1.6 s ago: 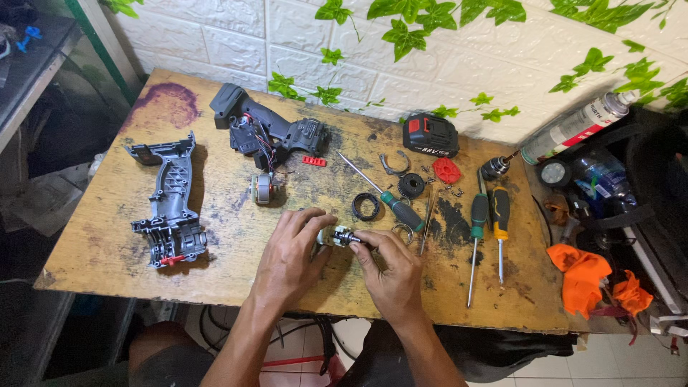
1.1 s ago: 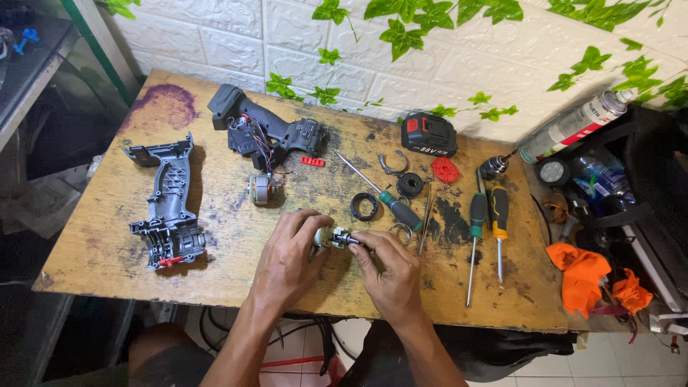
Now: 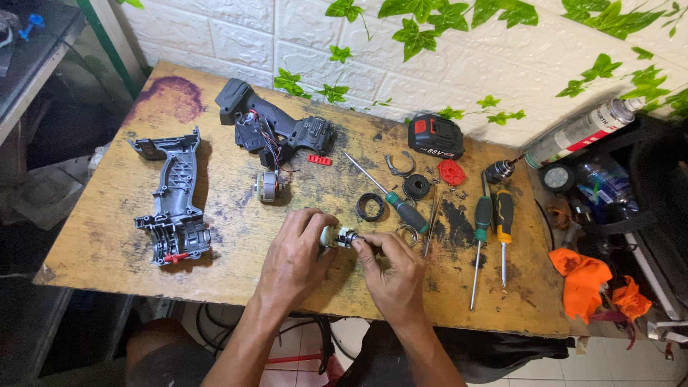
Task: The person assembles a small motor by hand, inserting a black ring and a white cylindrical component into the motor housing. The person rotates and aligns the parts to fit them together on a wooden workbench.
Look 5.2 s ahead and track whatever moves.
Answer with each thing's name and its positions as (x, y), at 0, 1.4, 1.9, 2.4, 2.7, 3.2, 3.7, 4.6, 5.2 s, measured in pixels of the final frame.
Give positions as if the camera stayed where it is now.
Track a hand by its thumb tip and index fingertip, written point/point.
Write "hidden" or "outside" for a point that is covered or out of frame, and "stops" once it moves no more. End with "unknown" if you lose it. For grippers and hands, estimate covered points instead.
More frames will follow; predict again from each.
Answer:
white cylindrical gearbox with metal shaft: (340, 238) (338, 238) (340, 237) (330, 231) (318, 229) (320, 229) (315, 230) (318, 232) (326, 222)
left hand: (334, 250)/(333, 226) (339, 248)/(333, 227) (332, 250)/(335, 223) (336, 244)/(326, 225) (335, 244)/(315, 228) (334, 252)/(317, 222) (321, 249)/(317, 219) (320, 251)/(316, 221) (326, 242)/(321, 217)
right hand: (357, 243)/(360, 241) (353, 251)/(358, 239) (354, 248)/(357, 240) (340, 237)/(345, 228) (317, 229)/(318, 217) (319, 226)/(323, 214) (321, 228)/(318, 207) (326, 242)/(321, 209) (329, 231)/(331, 195)

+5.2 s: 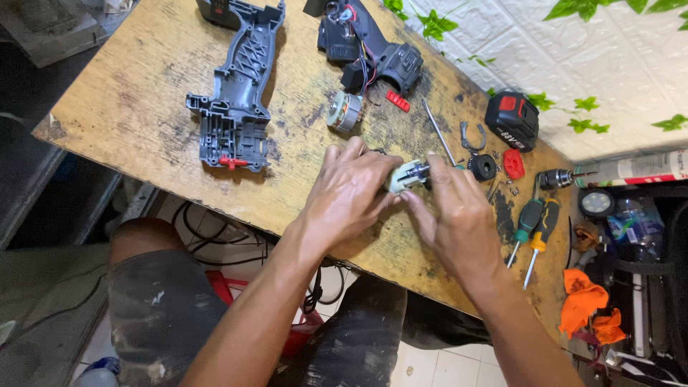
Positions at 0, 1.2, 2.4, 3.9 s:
white cylindrical gearbox with metal shaft: (406, 176) (412, 183) (434, 192) (410, 189)
left hand: (395, 198)/(398, 168) (434, 189)/(448, 164) (419, 187)/(446, 182) (396, 207)/(425, 183)
right hand: (409, 188)/(428, 148) (416, 203)/(423, 170) (431, 228)/(448, 203) (444, 198)/(447, 190)

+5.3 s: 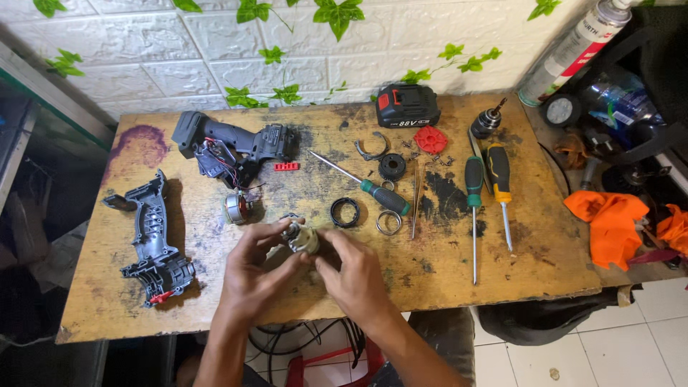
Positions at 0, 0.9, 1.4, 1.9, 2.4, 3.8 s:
wide black plastic ring: (344, 212) (342, 213) (317, 228) (288, 236) (280, 234) (290, 232)
left hand: (305, 262)/(290, 230) (304, 254)/(306, 227) (301, 257)/(302, 233) (303, 255)/(300, 236) (302, 257)/(300, 237) (301, 258)/(304, 232)
right hand: (314, 261)/(319, 231) (349, 231)/(334, 190) (322, 255)/(320, 206) (297, 256)/(297, 229) (298, 241)/(294, 227) (304, 235)/(295, 238)

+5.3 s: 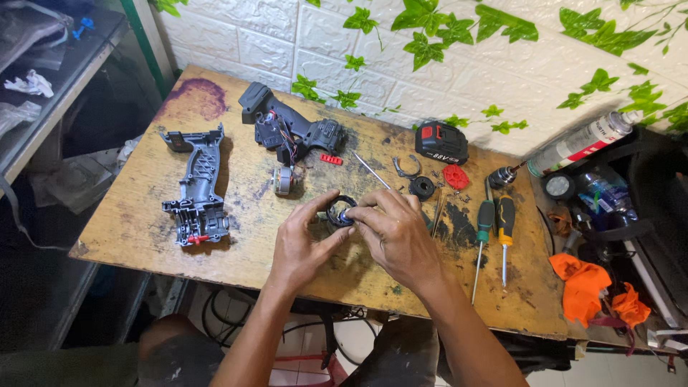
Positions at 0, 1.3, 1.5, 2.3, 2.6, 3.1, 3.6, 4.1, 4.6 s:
white cylindrical gearbox with metal shaft: (341, 216) (344, 221) (343, 222) (344, 221) (344, 221) (351, 222) stops
wide black plastic ring: (341, 211) (344, 220) (343, 221) (344, 220) (344, 221) (348, 222) stops
left hand: (354, 232)/(337, 189) (344, 238)/(339, 187) (351, 243)/(335, 181) (339, 241)/(346, 180) (350, 244)/(336, 175) (347, 249)/(360, 184) (359, 242)/(353, 189) (355, 246)/(354, 189) (356, 242)/(355, 193)
right hand: (356, 219)/(350, 219) (365, 220)/(353, 220) (364, 220)/(353, 219) (365, 218)/(352, 220) (365, 217)/(353, 218) (373, 221)/(362, 219) stops

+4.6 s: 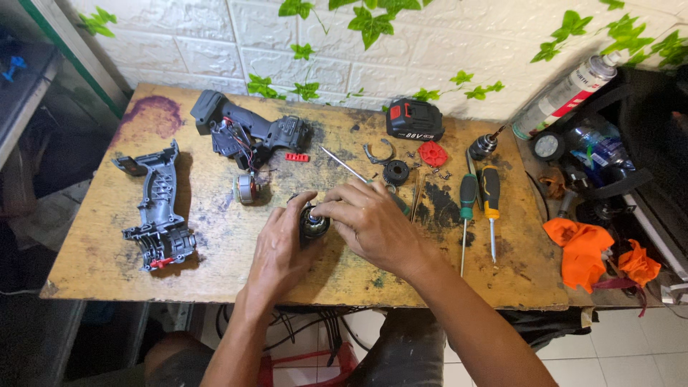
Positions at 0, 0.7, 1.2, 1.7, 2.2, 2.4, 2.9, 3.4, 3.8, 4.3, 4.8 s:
white cylindrical gearbox with metal shaft: (314, 224) (312, 223) (313, 225) (315, 230) (325, 237) (326, 238) (310, 233) (307, 231) (310, 233) (317, 230) (317, 230)
wide black plastic ring: (313, 224) (312, 223) (312, 216) (314, 217) (323, 220) (324, 220) (313, 218) (314, 215) (316, 219) stops
left hand: (325, 241)/(315, 191) (331, 245)/(313, 198) (323, 241)/(309, 192) (318, 244)/(306, 196) (335, 268)/(321, 200) (336, 265)/(325, 206) (310, 245)/(313, 207) (305, 240)/(313, 210) (306, 243)/(316, 212) (314, 238)/(324, 217) (313, 235)/(318, 223)
right hand: (331, 216)/(316, 217) (335, 216)/(309, 207) (330, 229)/(309, 199) (313, 256)/(309, 202) (320, 266)/(318, 201) (321, 262)/(320, 201) (322, 263)/(322, 207) (327, 247)/(301, 197) (320, 243)/(302, 208) (325, 238)/(310, 205) (324, 240)/(310, 208)

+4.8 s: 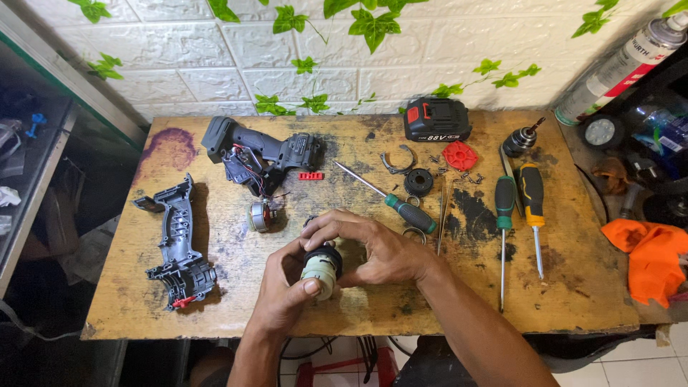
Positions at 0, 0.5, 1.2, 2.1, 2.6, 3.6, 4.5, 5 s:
left hand: (314, 282)/(325, 258) (315, 280)/(322, 260) (331, 287)/(326, 260) (317, 281)/(321, 265) (318, 282)/(324, 267) (315, 283)/(317, 245) (338, 292)/(325, 248) (344, 295)/(327, 248)
right hand: (327, 285)/(308, 251) (328, 285)/(310, 251) (324, 287)/(303, 259) (330, 296)/(301, 258) (335, 298)/(302, 261) (332, 281)/(325, 252) (342, 268)/(332, 256) (342, 271)/(335, 258)

